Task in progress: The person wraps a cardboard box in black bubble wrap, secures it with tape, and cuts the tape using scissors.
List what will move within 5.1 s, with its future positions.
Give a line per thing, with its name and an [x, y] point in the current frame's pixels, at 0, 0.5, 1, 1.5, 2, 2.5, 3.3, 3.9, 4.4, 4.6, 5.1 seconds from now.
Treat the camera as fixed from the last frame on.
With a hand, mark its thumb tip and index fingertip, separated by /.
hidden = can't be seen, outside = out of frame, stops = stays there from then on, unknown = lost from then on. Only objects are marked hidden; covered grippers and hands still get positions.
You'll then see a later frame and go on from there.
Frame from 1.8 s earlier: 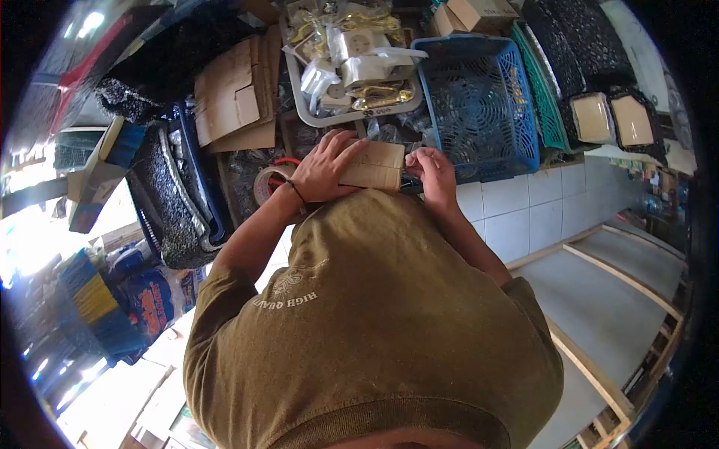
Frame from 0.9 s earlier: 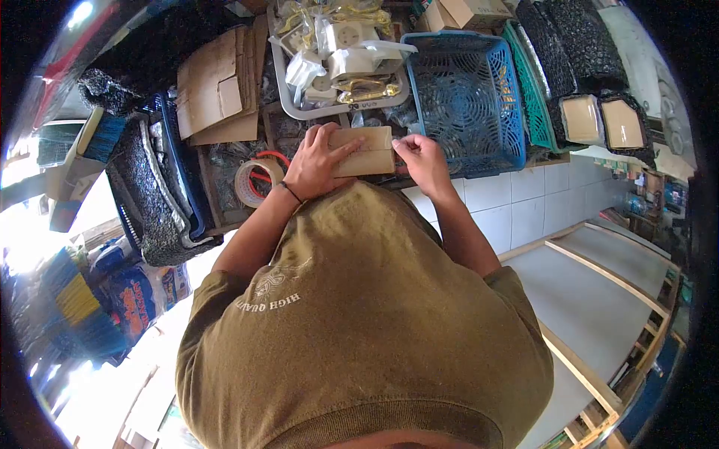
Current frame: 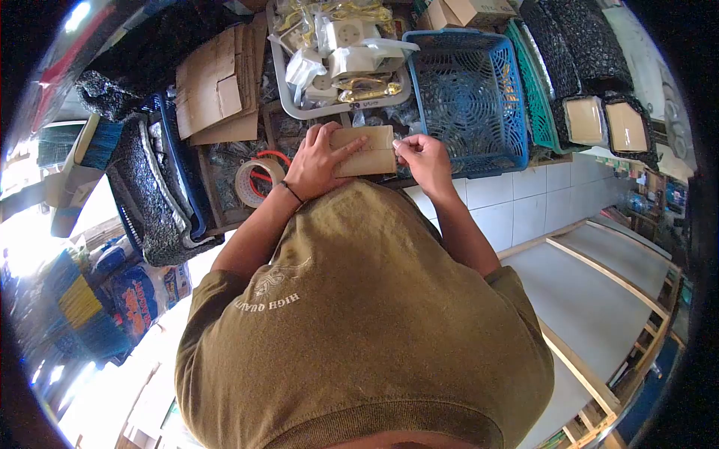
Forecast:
right hand: [396, 145]/[398, 149] [393, 143]/[401, 148] [395, 145]/[401, 149] [393, 144]/[401, 148] [394, 141]/[407, 143] [389, 148]/[393, 155] [391, 134]/[378, 148] [396, 150]/[384, 164] [386, 140]/[393, 159] [387, 150]/[391, 160] [400, 148]/[398, 156]

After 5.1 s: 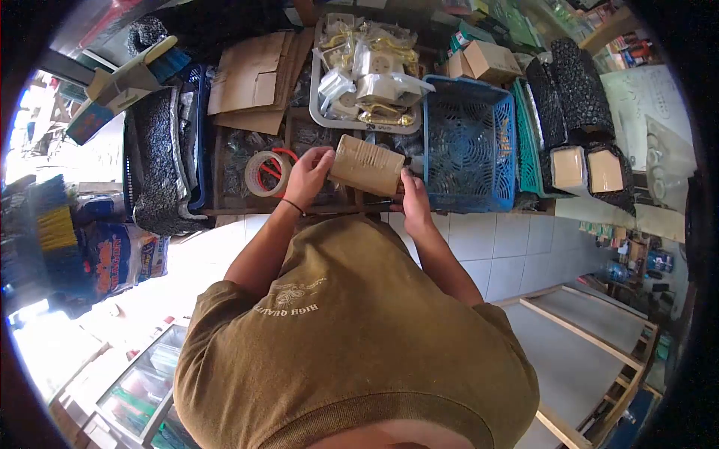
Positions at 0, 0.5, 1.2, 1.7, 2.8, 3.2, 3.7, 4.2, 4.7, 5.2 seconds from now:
small cardboard box: [367, 165] [365, 164] [361, 164] [356, 165] [354, 171] [359, 172] [359, 172] [356, 169] [355, 166] [363, 159]
left hand: [331, 153]/[332, 151] [341, 150]/[336, 150] [338, 153]/[335, 153] [328, 180]/[327, 158] [333, 186]/[325, 172] [340, 189]/[330, 167] [343, 188]/[332, 168] [343, 185]/[331, 168] [332, 180]/[322, 176] [273, 176]/[269, 178]
right hand: [401, 173]/[397, 182] [397, 168]/[395, 174] [400, 167]/[392, 170] [398, 188]/[397, 172] [386, 194]/[399, 170] [389, 191]/[402, 170] [393, 187]/[403, 177] [393, 194]/[406, 170] [393, 192]/[398, 167] [392, 194]/[401, 164]

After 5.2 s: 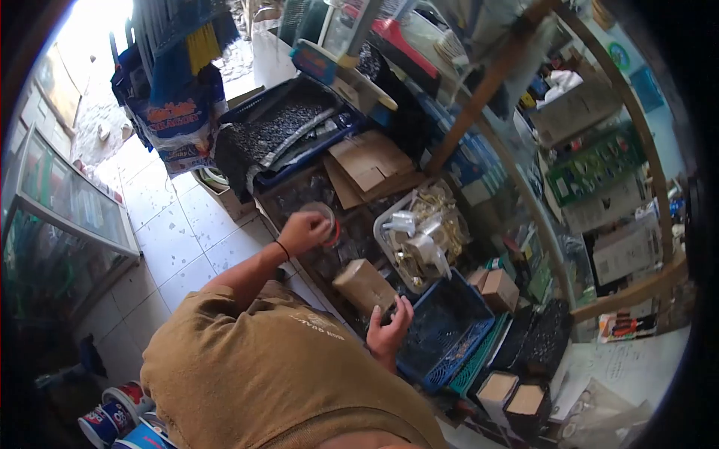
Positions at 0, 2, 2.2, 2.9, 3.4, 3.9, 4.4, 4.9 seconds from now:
black bubble wrap sheet: [273, 132] [270, 211] [313, 225] [379, 298] [377, 299] [389, 331] [401, 333] [345, 305]
roll of clear tape: [318, 219] hidden hidden [312, 216] [309, 200] stops
left hand: [330, 225]/[324, 224] [227, 205]/[228, 209] [256, 199]/[256, 202] [301, 211]/[293, 211] [301, 194]/[294, 190] [343, 313]/[363, 295] [299, 308]/[298, 303] [326, 289]/[322, 283]
right hand: [376, 309]/[399, 297] [276, 193]/[280, 172] [344, 224]/[355, 212] [431, 322]/[432, 307] [425, 328]/[425, 314] [416, 356]/[427, 341] [419, 368]/[437, 356] [341, 319]/[349, 310]

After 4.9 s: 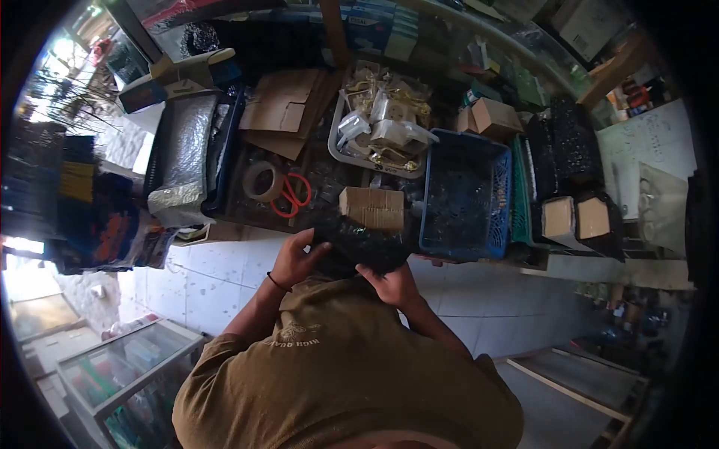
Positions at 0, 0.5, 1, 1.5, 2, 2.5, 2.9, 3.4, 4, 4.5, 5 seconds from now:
small cardboard box: [372, 208] [372, 208] [370, 201] [384, 197] [358, 227] [359, 227] [364, 223] [369, 227] [367, 229] [361, 226] [359, 221]
black bubble wrap sheet: [359, 245] [330, 234] [331, 231] [333, 226] [324, 213] [355, 195] [362, 191] [378, 195] [376, 195] [368, 191] [372, 188]
left hand: [329, 249]/[323, 245] [305, 229]/[312, 226] [309, 234]/[313, 225] [318, 209]/[325, 203] [325, 203]/[340, 199] [329, 249]/[345, 198] [344, 240]/[341, 194] [346, 240]/[347, 195] [332, 236]/[348, 195] [323, 223]/[349, 186] [324, 215]/[350, 175]
right hand: [361, 266]/[362, 252] [351, 247]/[364, 229] [385, 230]/[373, 181] [396, 235]/[416, 177] [377, 258]/[373, 209] [377, 255]/[368, 216] [382, 254]/[379, 210] [409, 242]/[431, 187] [419, 240]/[395, 195] [411, 232]/[393, 202] [410, 195]/[396, 197]

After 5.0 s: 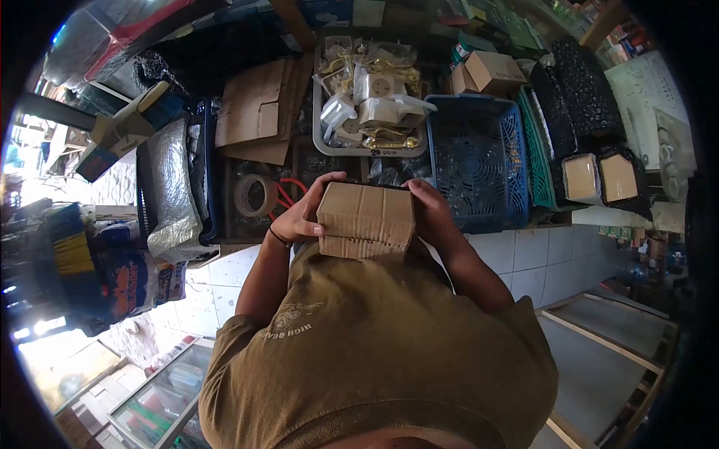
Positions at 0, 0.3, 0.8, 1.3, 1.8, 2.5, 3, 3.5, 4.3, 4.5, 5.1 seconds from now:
small cardboard box: [365, 221] [362, 218] [362, 214] [361, 209] [360, 207] [361, 199] [363, 204] stops
black bubble wrap sheet: [371, 184] [370, 182] [373, 180] [368, 175] [367, 173] [365, 236] [364, 232] [361, 189] stops
left hand: [322, 233]/[343, 174] [319, 225]/[342, 173] [323, 221]/[347, 173] [325, 209]/[340, 166] [329, 210]/[333, 164] [333, 228]/[332, 166] [331, 224]/[337, 179] [326, 218]/[336, 194] [334, 222]/[334, 210] [333, 219]/[334, 211] [336, 214]/[329, 208]
right hand: [415, 183]/[401, 186] [412, 183]/[401, 186] [408, 181]/[400, 188] [408, 176]/[404, 180] [413, 176]/[405, 179] [394, 220]/[393, 170] [391, 224]/[393, 179] [391, 219]/[394, 192] [389, 221]/[392, 205] [389, 216]/[390, 206] [384, 215]/[392, 211]

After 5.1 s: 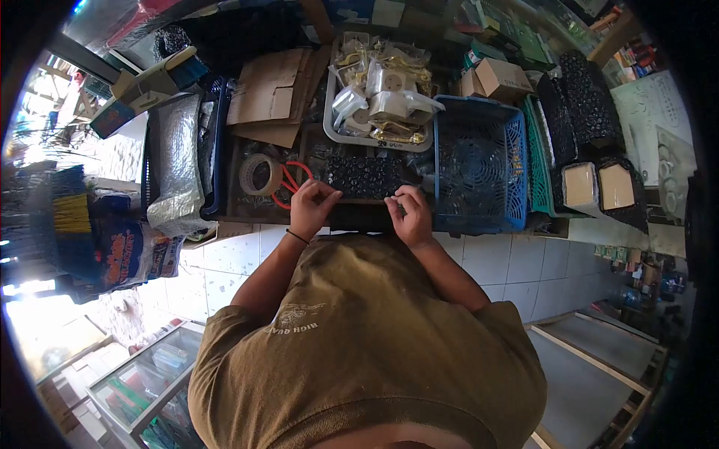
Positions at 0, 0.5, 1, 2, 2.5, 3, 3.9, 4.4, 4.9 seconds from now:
left hand: [339, 198]/[333, 192] [337, 188]/[324, 182] [333, 198]/[333, 190] [340, 204]/[332, 186] [343, 203]/[349, 195] [343, 208]/[345, 213] [335, 208]/[345, 208] [348, 206]/[361, 213] [347, 208]/[354, 217]
right hand: [386, 203]/[394, 199] [384, 189]/[394, 181] [383, 195]/[384, 195] [395, 207]/[390, 190] [390, 214]/[389, 183] [386, 214]/[394, 184] [390, 211]/[379, 213] stops

